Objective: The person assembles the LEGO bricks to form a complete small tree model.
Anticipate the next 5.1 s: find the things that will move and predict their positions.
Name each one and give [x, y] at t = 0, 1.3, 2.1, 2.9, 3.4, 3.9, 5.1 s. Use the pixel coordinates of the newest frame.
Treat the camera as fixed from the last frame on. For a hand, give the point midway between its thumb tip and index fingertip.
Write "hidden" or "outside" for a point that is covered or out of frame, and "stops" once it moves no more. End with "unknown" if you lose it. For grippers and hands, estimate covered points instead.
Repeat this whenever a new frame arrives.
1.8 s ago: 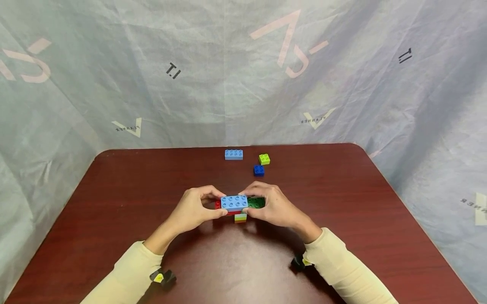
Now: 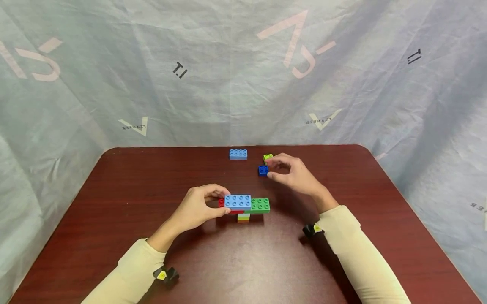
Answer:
dark blue 2x2 brick: [263, 171] [263, 171] [264, 173] [258, 198] stops
right hand: [269, 169] [267, 170] [268, 173] [262, 200] [260, 202] stops

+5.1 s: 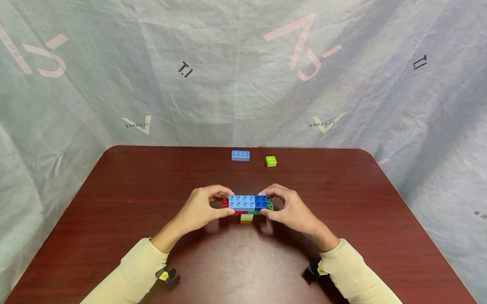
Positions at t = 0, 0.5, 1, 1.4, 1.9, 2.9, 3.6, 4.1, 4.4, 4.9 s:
light blue 2x4 brick: [240, 155] [240, 155] [240, 155] [240, 155] [242, 156] [240, 158] [242, 172] [249, 193] [251, 199] [251, 200]
left hand: [236, 204] [233, 189] [236, 162] [238, 155] [244, 155] [242, 158] [243, 172] [250, 194] [252, 200] [253, 202]

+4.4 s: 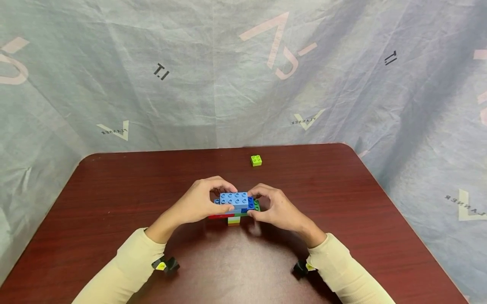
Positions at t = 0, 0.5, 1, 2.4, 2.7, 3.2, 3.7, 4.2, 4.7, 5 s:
left hand: [237, 201] [238, 203] [238, 203] [229, 203] stops
right hand: [249, 207] [249, 207] [249, 207] [247, 204] [247, 204] [247, 205] [246, 205] [247, 205] [264, 169] [264, 158]

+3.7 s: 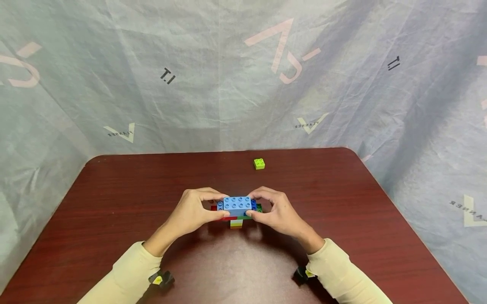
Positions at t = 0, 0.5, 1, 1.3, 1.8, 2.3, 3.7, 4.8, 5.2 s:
lime green 2x2 brick: [259, 164] [259, 164] [259, 164] [259, 164] [259, 164] [258, 164] [255, 173] [236, 198] [235, 198]
right hand: [249, 208] [251, 207] [267, 171] [268, 161] [266, 159] [262, 162] [261, 175] [242, 200] [241, 201]

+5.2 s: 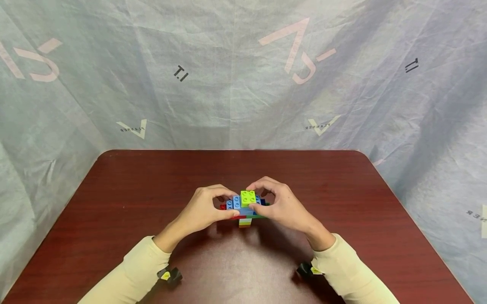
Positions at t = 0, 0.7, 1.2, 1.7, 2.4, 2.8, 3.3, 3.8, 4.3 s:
LEGO tree base with red and green branches: [245, 218] [245, 218] [246, 218] [245, 219] [246, 220] [246, 214] [246, 197] [247, 186] [247, 188]
light blue 2x4 brick: [240, 214] [240, 214] [240, 214] [241, 214] [241, 214] [240, 206] [241, 185] [242, 175] [241, 178]
dark blue 2x2 brick: [262, 204] [263, 205] [263, 205] [263, 207] [263, 209] [260, 203] [259, 186] [257, 175] [255, 178]
light blue 2x4 brick: [246, 206] [246, 208] [246, 208] [247, 209] [248, 209] [246, 198] [247, 179] [247, 169] [245, 174]
lime green 2x2 brick: [248, 198] [248, 199] [248, 200] [248, 200] [249, 201] [246, 189] [247, 170] [247, 163] [246, 169]
left hand: [241, 205] [241, 206] [241, 206] [241, 207] [233, 211] [232, 202] [234, 187] [234, 178] [236, 180]
right hand: [250, 201] [250, 201] [249, 203] [252, 203] [262, 208] [264, 201] [263, 185] [262, 175] [259, 178]

